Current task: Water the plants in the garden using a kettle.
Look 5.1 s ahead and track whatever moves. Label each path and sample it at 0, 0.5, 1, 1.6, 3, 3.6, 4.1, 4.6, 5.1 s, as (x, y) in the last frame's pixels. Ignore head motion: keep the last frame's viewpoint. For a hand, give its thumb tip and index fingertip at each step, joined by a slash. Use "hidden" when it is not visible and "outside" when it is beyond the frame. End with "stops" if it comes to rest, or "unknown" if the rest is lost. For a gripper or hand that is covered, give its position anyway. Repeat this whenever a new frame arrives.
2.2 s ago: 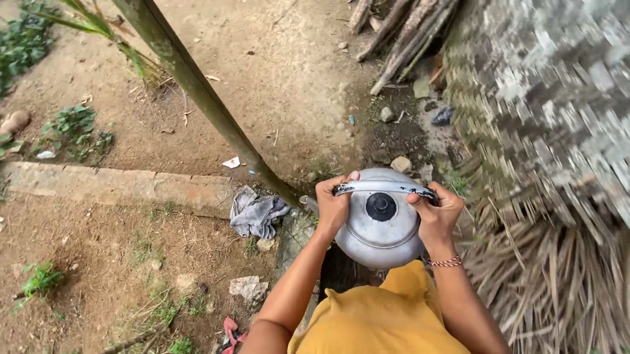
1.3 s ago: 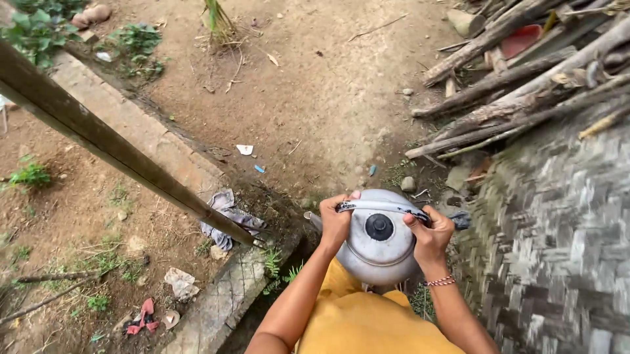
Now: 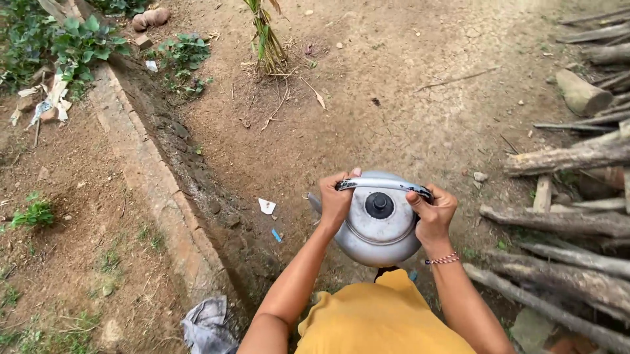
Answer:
silver metal kettle: (379, 218) (397, 125) (387, 54) outside outside outside outside outside outside
left hand: (359, 170)/(343, 191) (372, 97)/(361, 117) (366, 29)/(355, 47) outside outside outside outside outside outside
right hand: (409, 190)/(426, 207) (412, 107)/(431, 115) (401, 40)/(418, 46) outside outside outside outside outside outside

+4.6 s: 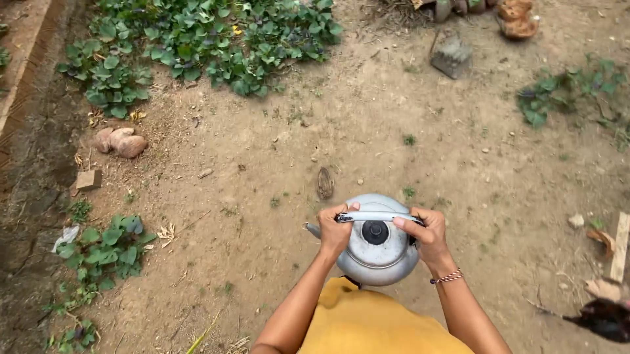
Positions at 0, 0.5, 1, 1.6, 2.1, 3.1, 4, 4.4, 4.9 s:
silver metal kettle: (376, 240) (375, 128) (385, 43) outside outside outside outside outside outside
left hand: (357, 201)/(341, 221) (358, 98)/(346, 117) (366, 24)/(357, 42) outside outside outside outside outside outside
right hand: (398, 218)/(420, 230) (393, 107)/(408, 116) (397, 25)/(410, 29) outside outside outside outside outside outside

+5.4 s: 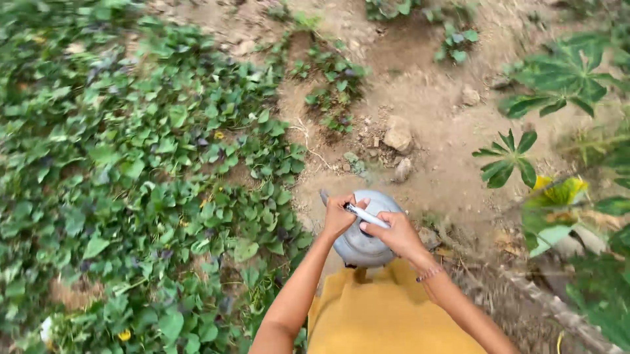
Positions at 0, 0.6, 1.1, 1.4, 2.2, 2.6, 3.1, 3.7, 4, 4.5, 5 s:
silver metal kettle: (367, 228) (380, 146) (426, 75) (474, 33) outside outside (571, 13) (563, 8) (557, 7) (559, 18) (576, 28)
left hand: (365, 199)/(348, 210) (386, 127)/(375, 124) (442, 59)/(423, 62) (499, 11)/(480, 14) outside outside outside outside outside outside outside
right hand: (365, 225)/(372, 231) (379, 144)/(386, 153) (428, 79)/(437, 91) (480, 29)/(480, 39) outside/(510, 9) outside/(546, 1) (570, 9)/(566, 19) outside/(562, 15) outside/(556, 10) (566, 6)/(561, 20) (588, 17)/(582, 28)

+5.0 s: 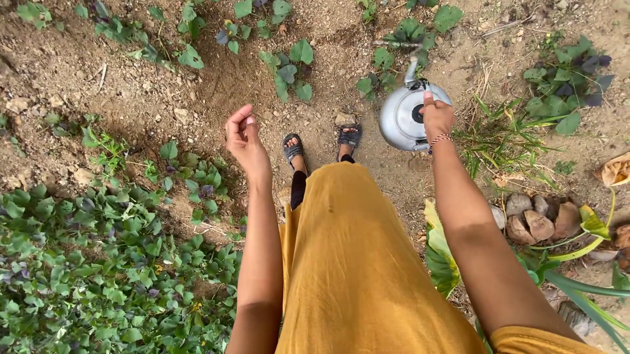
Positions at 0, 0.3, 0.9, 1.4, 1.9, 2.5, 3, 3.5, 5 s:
silver metal kettle: (414, 116) (423, 120) (408, 145) (390, 140) (346, 122) (318, 114) (292, 96) (276, 83) (199, 8)
left hand: (252, 118)/(251, 107) (264, 115)/(265, 104) (261, 123)/(260, 113) (234, 151)/(232, 142) (201, 171)/(197, 163) (147, 149)/(142, 140) (122, 150)/(116, 140) (115, 160)/(110, 151) (52, 133)/(46, 127)
right hand: (425, 91)/(421, 112) (430, 99)/(427, 119) (420, 127)/(415, 147) (383, 130)/(388, 144) (335, 111)/(346, 125) (312, 92)/(322, 110) (290, 61)/(297, 85) (267, 56)/(281, 75) outside

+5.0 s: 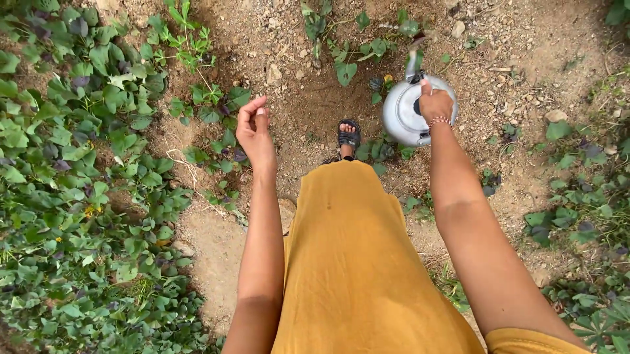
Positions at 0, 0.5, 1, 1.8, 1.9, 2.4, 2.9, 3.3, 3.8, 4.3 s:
silver metal kettle: (418, 110) (408, 123) (397, 91) (396, 68) (397, 69) (367, 35) outside outside outside outside
left hand: (261, 107)/(262, 98) (267, 105)/(269, 95) (244, 90)/(245, 81) (230, 10)/outside (221, 6)/outside outside outside outside outside outside
right hand: (427, 77)/(430, 95) (403, 93)/(410, 109) (393, 58)/(402, 75) (397, 33)/(405, 56) (398, 30)/(408, 54) outside/(382, 17) outside outside outside outside

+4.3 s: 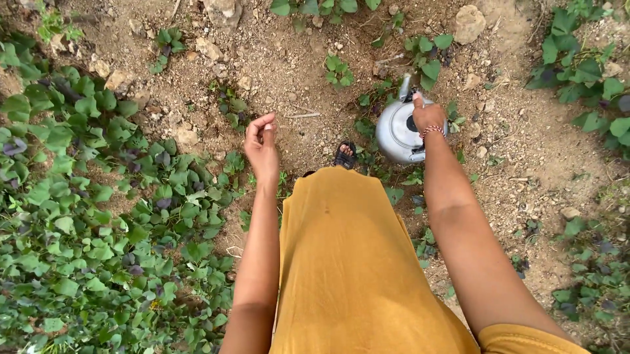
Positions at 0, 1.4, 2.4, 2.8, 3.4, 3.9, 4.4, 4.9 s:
silver metal kettle: (411, 129) (373, 110) (369, 90) (349, 73) (339, 54) (356, 42) (374, 29) (358, 10)
left hand: (270, 128)/(273, 118) (237, 73)/(240, 64) (213, 43)/(217, 32) (195, 33)/(197, 21) (183, 37)/(183, 25) (186, 24)/(186, 10) (197, 19)/(197, 5) (184, 5)/outside
right hand: (415, 95)/(423, 115) (358, 83)/(370, 100) (370, 50)/(385, 73) (342, 33)/(358, 57) (320, 14)/(343, 32) outside/(369, 9) outside outside

